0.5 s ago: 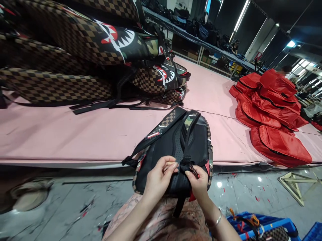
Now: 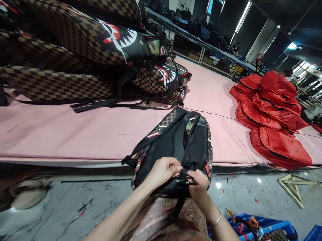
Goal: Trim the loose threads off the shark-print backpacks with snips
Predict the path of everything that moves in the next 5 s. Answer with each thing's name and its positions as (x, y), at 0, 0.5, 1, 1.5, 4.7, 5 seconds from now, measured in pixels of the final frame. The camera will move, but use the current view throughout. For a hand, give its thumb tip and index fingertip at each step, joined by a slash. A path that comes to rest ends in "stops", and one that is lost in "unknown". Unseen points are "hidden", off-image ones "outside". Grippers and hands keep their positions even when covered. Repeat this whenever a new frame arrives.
red-handled thread snips: (192, 180) (192, 177) (199, 173) (197, 173) (201, 175) (184, 173)
left hand: (183, 167)/(180, 173) (177, 166)/(179, 167) (180, 168)/(181, 171) (181, 170)/(185, 169) (154, 160)/(158, 168) (162, 172)/(157, 182)
right hand: (192, 177)/(183, 177) (190, 176)/(185, 173) (190, 172)/(190, 170) (188, 173)/(189, 172) (191, 174)/(191, 169) (185, 177)/(181, 171)

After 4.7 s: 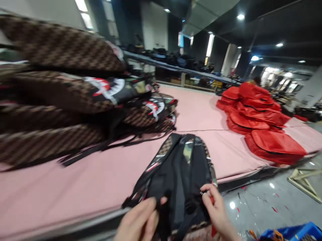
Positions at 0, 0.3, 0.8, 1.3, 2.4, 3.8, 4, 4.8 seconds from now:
shark-print backpack with black back panel: (179, 184) (177, 184) (182, 186) (183, 182) (181, 181) hidden (183, 171) (171, 204)
red-handled thread snips: (209, 196) (192, 199) (194, 200) (203, 199) (200, 193) hidden hidden (195, 194)
left hand: (160, 196)/(166, 203) (171, 205)/(168, 218) (182, 209)/(177, 224) (190, 218)/(191, 228) (185, 207)/(183, 202) unknown
right hand: (199, 199)/(198, 194) (194, 204)/(189, 199) (194, 202)/(190, 202) (197, 200)/(194, 200) (201, 193)/(196, 192) unknown

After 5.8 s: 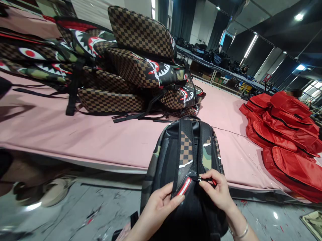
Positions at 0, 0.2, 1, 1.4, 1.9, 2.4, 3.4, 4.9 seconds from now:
shark-print backpack with black back panel: (186, 182) (186, 182) (184, 184) (184, 185) (185, 184) (185, 187) stops
red-handled thread snips: (207, 180) (209, 171) (202, 169) (201, 168) (202, 166) (198, 171) (198, 173) (196, 169)
left hand: (186, 195)/(189, 187) (186, 203)/(189, 186) (180, 216)/(190, 189) (179, 213)/(190, 187) (176, 214)/(188, 187) (177, 213)/(186, 192) (178, 211)/(185, 198) (171, 213)/(179, 199)
right hand: (200, 182)/(201, 181) (204, 174)/(204, 172) (202, 177)/(198, 174) (201, 177)/(196, 175) (202, 177)/(198, 171) (197, 183)/(194, 176) (196, 187)/(192, 179) (196, 174)/(193, 169)

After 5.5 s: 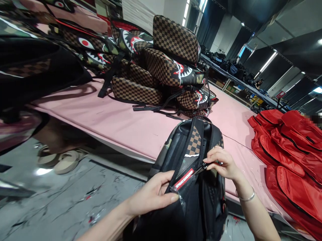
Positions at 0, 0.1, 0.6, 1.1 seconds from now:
red-handled thread snips: (207, 165) (205, 165) (198, 171) (204, 176)
left hand: (180, 198)/(183, 189) (182, 198)/(183, 188) (182, 201)/(184, 187) (186, 193)/(192, 179)
right hand: (207, 169)/(204, 164) (205, 170)/(203, 165) (200, 176)/(196, 171) (206, 177)/(203, 173)

